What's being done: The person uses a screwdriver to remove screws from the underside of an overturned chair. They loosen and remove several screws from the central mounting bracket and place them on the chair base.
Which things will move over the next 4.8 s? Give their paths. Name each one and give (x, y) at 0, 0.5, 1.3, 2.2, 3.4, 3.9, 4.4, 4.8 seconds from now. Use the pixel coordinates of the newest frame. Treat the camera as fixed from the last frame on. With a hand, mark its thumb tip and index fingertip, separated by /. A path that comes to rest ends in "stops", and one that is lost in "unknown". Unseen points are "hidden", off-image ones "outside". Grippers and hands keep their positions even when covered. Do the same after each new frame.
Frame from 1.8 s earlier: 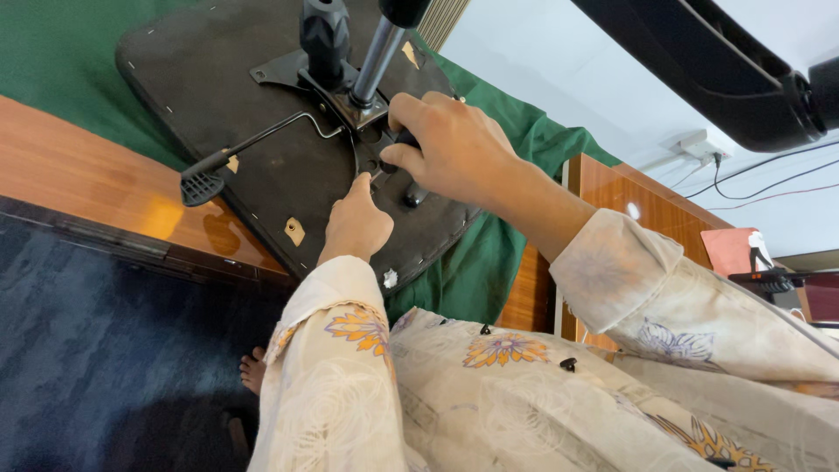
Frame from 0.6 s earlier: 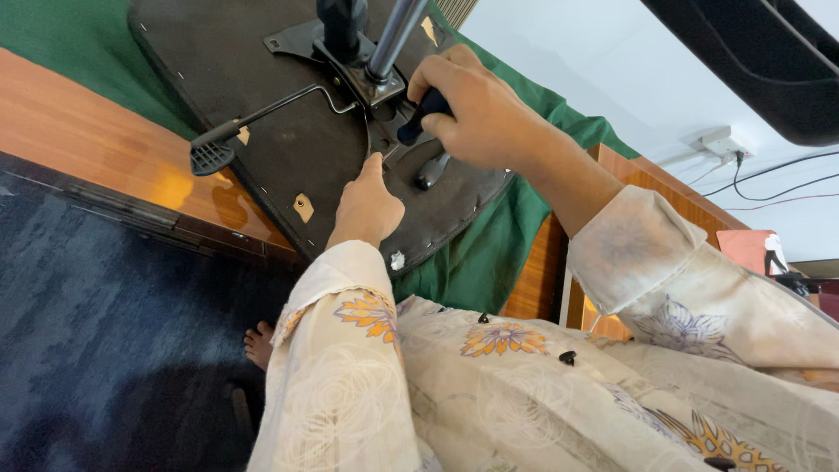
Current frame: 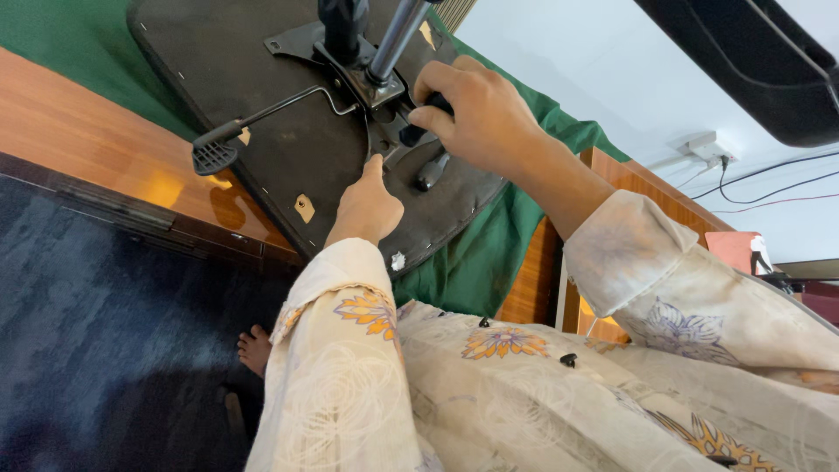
left hand: (381, 208)/(372, 156) (379, 210)/(373, 159) (384, 203)/(373, 157) (374, 205)/(360, 152) stops

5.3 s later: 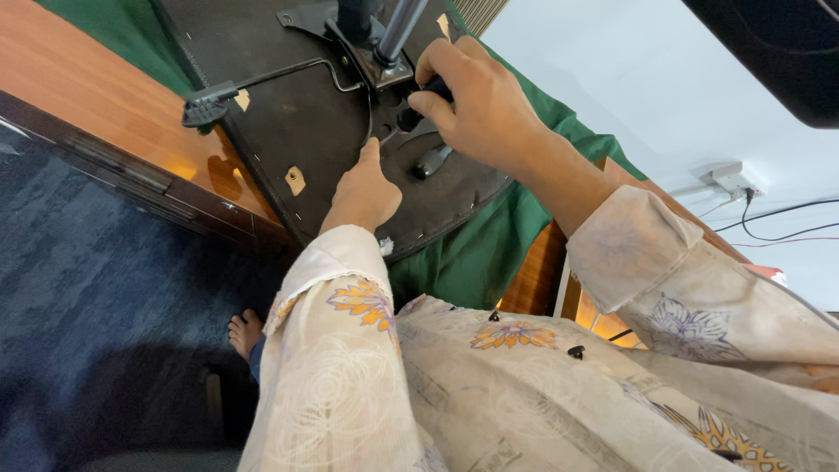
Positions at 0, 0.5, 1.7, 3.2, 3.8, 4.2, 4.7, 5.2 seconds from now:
dark-handled screwdriver: (414, 113) (420, 112) (413, 110) (407, 105) (411, 110) (399, 122) (403, 116) (398, 110)
left hand: (376, 195)/(366, 141) (378, 196)/(368, 142) (420, 146)/(393, 125) (413, 127)/(402, 110) (417, 134)/(405, 118) (397, 159)/(386, 137) (383, 177)/(376, 138) (378, 188)/(375, 138)
right hand: (420, 103)/(428, 78) (438, 107)/(434, 75) (409, 109)/(419, 75) (412, 118)/(406, 84) (424, 121)/(406, 86) (396, 113)/(407, 85) (404, 123)/(408, 92) (408, 128)/(399, 87)

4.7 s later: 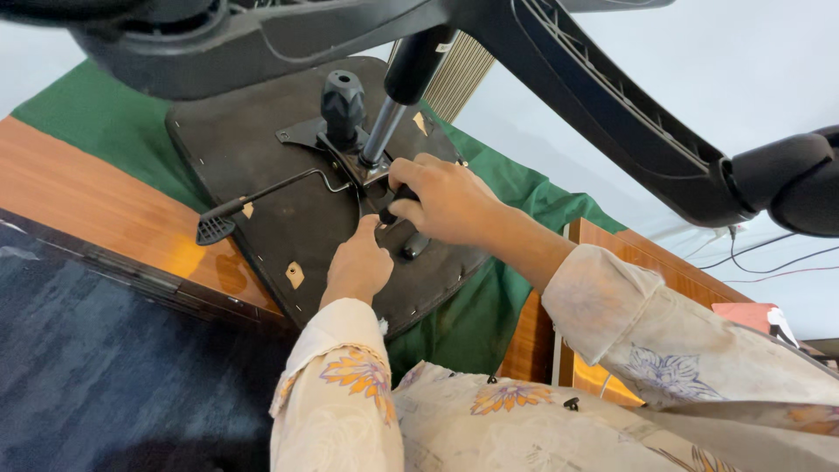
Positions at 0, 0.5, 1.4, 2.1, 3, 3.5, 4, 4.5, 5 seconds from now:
dark-handled screwdriver: (395, 207) (390, 204) (385, 208) (391, 203) (399, 197) (399, 195) (402, 189) (413, 185) (414, 194)
left hand: (381, 253)/(373, 219) (377, 264)/(372, 219) (370, 266)/(372, 219) (368, 269)/(372, 221) (407, 387)/(402, 382) (416, 385)/(410, 380) (422, 388)/(414, 384) (421, 385)/(413, 381) (415, 384)/(409, 379)
right hand: (396, 213)/(397, 187) (399, 218)/(389, 186) (381, 202)/(388, 176) (396, 207)/(395, 177) (416, 202)/(402, 171) (415, 196)/(397, 171) (419, 190)/(405, 163) (432, 187)/(418, 160) (434, 193)/(414, 168)

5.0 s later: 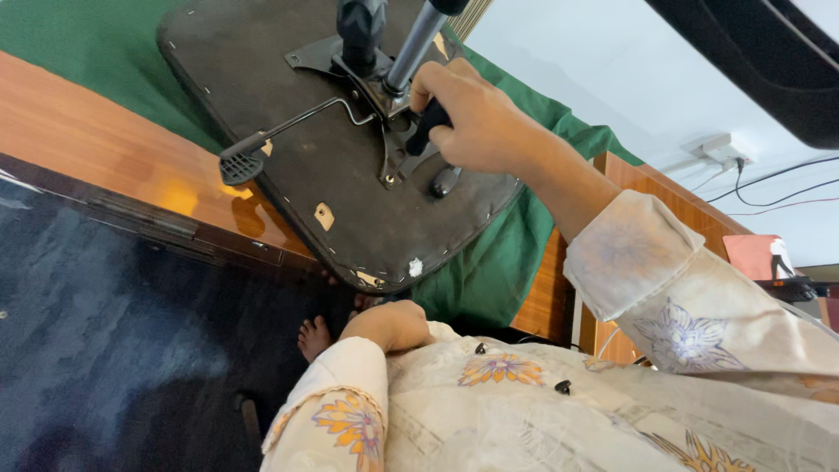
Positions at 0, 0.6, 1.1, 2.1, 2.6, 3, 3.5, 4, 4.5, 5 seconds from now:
dark-handled screwdriver: (421, 135) (406, 140) (392, 141) (383, 143) (391, 138) (397, 140) (397, 142) (403, 144) (398, 149) (399, 152)
left hand: (419, 339)/(413, 333) (369, 215)/(353, 176) (371, 222)/(365, 186) (367, 217)/(359, 187) (361, 221)/(358, 195) (359, 216)/(358, 193) (359, 218)/(354, 181) (361, 219)/(353, 183) (368, 221)/(360, 188) (373, 208)/(357, 181)
right hand: (444, 134)/(421, 103) (411, 147)/(408, 113) (394, 142)/(396, 112) (383, 138)/(386, 105) (398, 133)/(400, 99) (415, 135)/(409, 103) (425, 142)/(413, 109) (414, 142)/(418, 109) (416, 158)/(399, 123) (410, 155)/(409, 119)

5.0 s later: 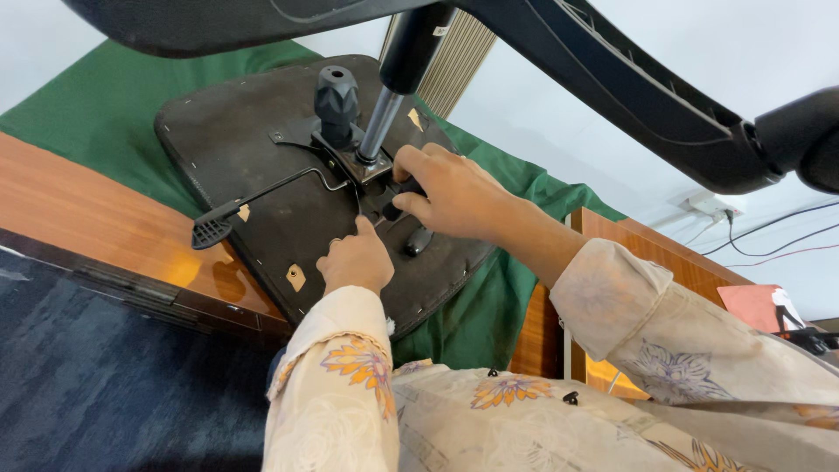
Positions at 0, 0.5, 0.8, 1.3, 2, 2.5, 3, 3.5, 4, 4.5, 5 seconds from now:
left hand: (373, 257)/(358, 233) (370, 257)/(365, 248) (371, 258)/(365, 251) (373, 261)/(364, 249) (370, 262)/(363, 247) (369, 263)/(363, 248) (369, 263)/(363, 247) (368, 260)/(362, 246) (366, 267)/(360, 235) (360, 261)/(363, 251) (361, 261)/(354, 245)

